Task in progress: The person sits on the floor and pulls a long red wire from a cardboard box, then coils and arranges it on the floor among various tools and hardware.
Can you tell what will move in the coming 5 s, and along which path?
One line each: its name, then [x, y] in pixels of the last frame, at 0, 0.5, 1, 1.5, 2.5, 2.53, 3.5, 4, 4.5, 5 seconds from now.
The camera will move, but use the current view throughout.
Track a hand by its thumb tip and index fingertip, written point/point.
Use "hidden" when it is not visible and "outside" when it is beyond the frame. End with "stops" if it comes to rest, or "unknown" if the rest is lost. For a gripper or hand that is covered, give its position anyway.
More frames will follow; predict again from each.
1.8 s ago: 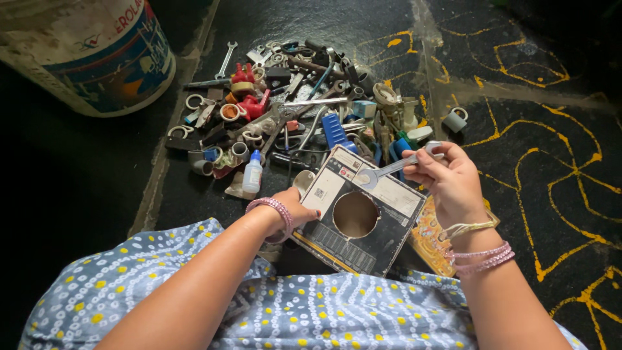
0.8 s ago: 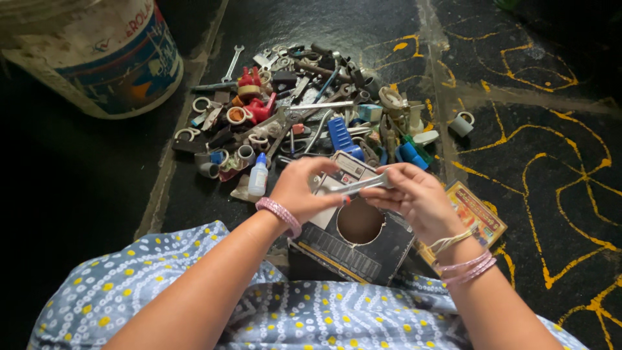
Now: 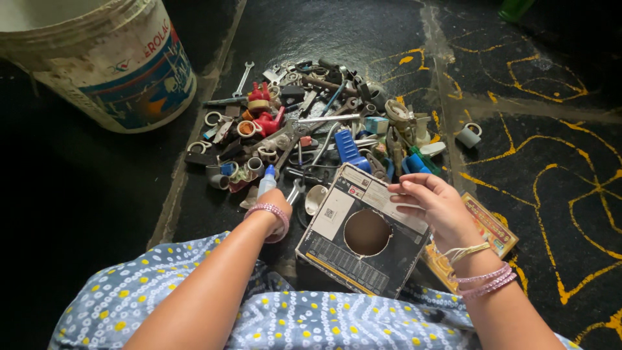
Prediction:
cardboard box with round hole: [365, 231] [365, 231] [365, 231] [368, 231] [349, 182] [349, 182] [380, 178] [377, 202] [354, 173] [348, 166]
left hand: [284, 212]/[282, 210] [279, 220]/[275, 212] [285, 207]/[280, 199] [346, 230]/[312, 204] [328, 196]/[327, 214] [328, 196]/[327, 215] [357, 208]/[329, 152] [356, 211]/[329, 175] [327, 182]/[299, 159] [327, 177]/[313, 173]
right hand: [410, 183]/[402, 180] [409, 184]/[402, 182] [417, 184]/[414, 180] [406, 214]/[444, 204] [384, 209]/[384, 150] [384, 209]/[383, 150] [396, 197]/[408, 185] [398, 195]/[421, 150] [393, 177]/[440, 134] [411, 165]/[421, 143]

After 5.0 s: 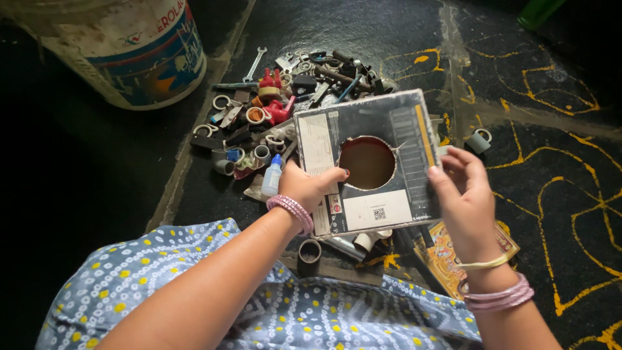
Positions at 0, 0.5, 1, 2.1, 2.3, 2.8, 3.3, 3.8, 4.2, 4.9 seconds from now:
cardboard box with round hole: [367, 163] [378, 203] [381, 209] [371, 192] [369, 195] [360, 198] [364, 205] stops
long red wire: hidden hidden hidden [427, 171] [443, 165] [491, 171] [470, 173] [386, 178] [333, 141] [341, 159]
left hand: [344, 173]/[328, 167] [359, 186]/[329, 188] [364, 186]/[330, 187] [342, 164]/[320, 174] [343, 169]/[320, 176] [334, 175]/[309, 184] [330, 194]/[300, 175] [359, 221]/[353, 207] [356, 174]/[353, 176] [380, 192]/[382, 162]
right hand: [433, 168]/[445, 147] [373, 206]/[371, 181] [380, 215]/[378, 192] [480, 168]/[476, 173] [509, 163]/[504, 175] [577, 169]/[571, 190] [561, 171]/[549, 186] [436, 178]/[427, 176] [373, 208]/[379, 183] [369, 202]/[372, 197]

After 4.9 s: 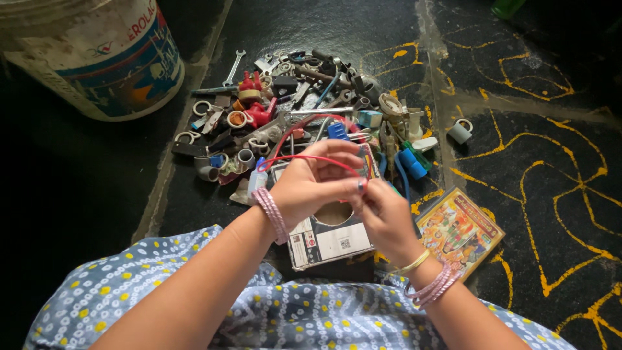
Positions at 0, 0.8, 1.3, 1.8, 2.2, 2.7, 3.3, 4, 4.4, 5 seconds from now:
cardboard box with round hole: [328, 207] [328, 207] [332, 208] [356, 183] [382, 181] [386, 183] [392, 183] [398, 185] stops
long red wire: [319, 156] [322, 158] [292, 157] [270, 147] [246, 137] [183, 112] [147, 86] [166, 94] [197, 106] [336, 98]
left hand: [358, 186]/[359, 156] [338, 173]/[344, 177] [307, 135]/[321, 137] [242, 86]/[268, 100] [199, 72]/[224, 83] [95, 49]/[101, 44] [5, 53]/[17, 61] [34, 49]/[41, 64] [38, 51]/[41, 57] [138, 35]/[172, 67]
right hand: [351, 197]/[353, 191] [377, 180]/[390, 162] [354, 214]/[380, 191] [390, 181]/[402, 173] [416, 176]/[422, 175] [420, 180]/[425, 180] [422, 181]/[435, 179] [408, 171]/[410, 161] [491, 134]/[486, 133] outside

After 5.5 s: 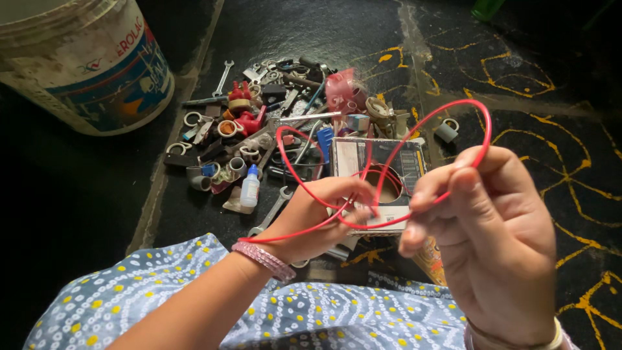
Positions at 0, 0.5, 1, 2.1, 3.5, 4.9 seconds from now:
long red wire: [369, 170] [279, 126] [196, 107] [317, 147] [253, 135] [240, 130]
left hand: [368, 213]/[374, 201] [271, 113]/[291, 141] [140, 61]/[188, 103] [354, 219]/[350, 178] [287, 126]/[288, 122] [273, 121]/[269, 116]
right hand: [479, 180]/[457, 165] [439, 156]/[435, 154] [386, 181]/[390, 178] [474, 169]/[460, 167] [375, 192]/[387, 158] [402, 171]/[400, 167]

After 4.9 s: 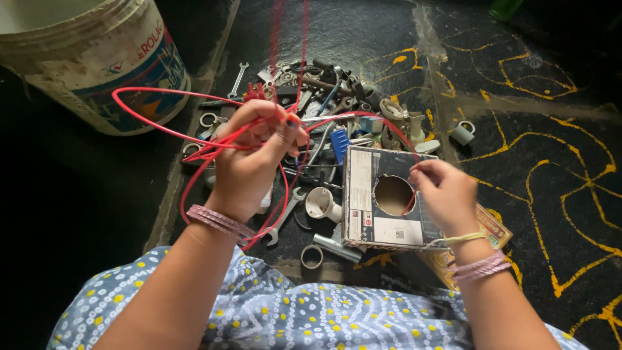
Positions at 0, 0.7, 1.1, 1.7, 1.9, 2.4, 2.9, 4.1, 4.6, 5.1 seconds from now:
long red wire: [258, 131] [329, 184] [295, 156] [256, 118] [214, 103] [176, 94] [304, 167] [228, 107] [177, 92] [147, 82]
left hand: [291, 123]/[287, 118] [385, 230]/[384, 202] [350, 176]/[353, 168] [276, 105]/[284, 97] [219, 77]/[228, 76] [184, 67]/[187, 72] [358, 189]/[361, 183] [249, 92]/[252, 92] [168, 62]/[182, 61] [63, 53]/[88, 68]
right hand: [417, 172]/[415, 168] [414, 164]/[409, 161] [432, 165]/[422, 168] [378, 199]/[378, 179] [379, 195]/[384, 179] [407, 173]/[409, 172] [416, 162]/[404, 168] [378, 212]/[372, 198] [372, 205]/[378, 183] [378, 191]/[396, 180]

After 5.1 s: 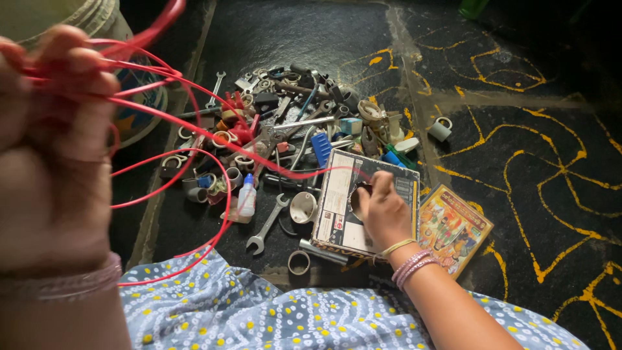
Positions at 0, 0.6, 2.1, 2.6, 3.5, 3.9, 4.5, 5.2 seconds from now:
cardboard box with round hole: [366, 207] [366, 207] [363, 210] [367, 219] stops
long red wire: [107, 97] [173, 117] [256, 153] [257, 155] [254, 152] [251, 153] [242, 158] [298, 182]
left hand: [5, 75]/[35, 88] [177, 102]/[185, 95] [287, 144]/[289, 140] [288, 142]/[292, 142] [281, 137]/[284, 139] [275, 134]/[283, 135] [269, 131]/[267, 130] [360, 236]/[350, 185]
right hand: [358, 190]/[375, 178] [409, 151]/[404, 170] [343, 255]/[344, 221] [349, 267]/[349, 247] [354, 251]/[368, 230] [349, 217]/[347, 211] [355, 206]/[355, 201] [356, 183]/[358, 175]

